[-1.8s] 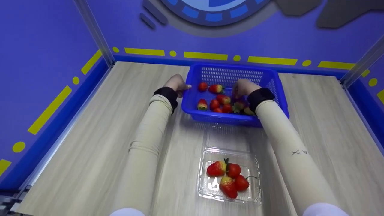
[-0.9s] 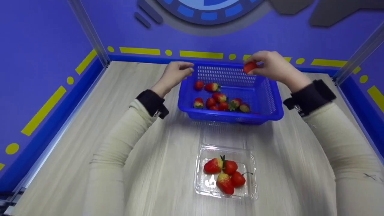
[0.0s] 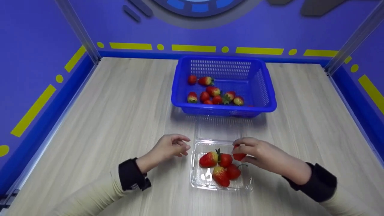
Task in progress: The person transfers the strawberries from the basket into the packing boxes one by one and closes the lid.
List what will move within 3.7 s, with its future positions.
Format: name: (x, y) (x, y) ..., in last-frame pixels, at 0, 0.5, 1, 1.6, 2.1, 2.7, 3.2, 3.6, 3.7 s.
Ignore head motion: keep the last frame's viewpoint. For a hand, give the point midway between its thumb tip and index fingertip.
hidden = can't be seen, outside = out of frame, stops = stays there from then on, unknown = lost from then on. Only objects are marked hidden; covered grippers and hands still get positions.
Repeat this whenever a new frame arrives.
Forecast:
small red strawberry: (239, 154) (233, 161) (232, 164) (232, 164) (233, 161) stops
left hand: (192, 146) (197, 158) (198, 158) (193, 158) (183, 129) (172, 88) (170, 67) stops
right hand: (239, 159) (235, 163) (236, 161) (237, 162) (237, 159) (245, 133) (256, 86) (245, 64) (240, 62)

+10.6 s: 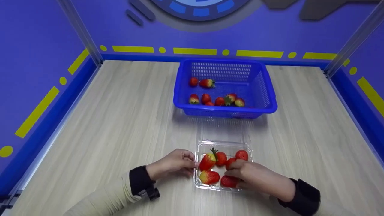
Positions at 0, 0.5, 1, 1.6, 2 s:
left hand: (199, 168) (196, 167) (186, 130) (178, 70) unknown
right hand: (234, 183) (233, 182) (238, 158) (244, 79) unknown

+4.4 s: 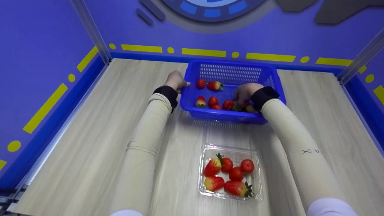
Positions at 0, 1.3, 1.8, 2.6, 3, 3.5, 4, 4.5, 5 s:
large strawberry with light green leaves: (239, 104) (248, 92) (244, 134) (230, 173) (228, 175) stops
left hand: (189, 87) (198, 82) (197, 119) (200, 161) (204, 165) (205, 165) (203, 162) (193, 113) unknown
right hand: (240, 107) (248, 98) (243, 139) (231, 174) (228, 177) (227, 184) (228, 182) (247, 129) unknown

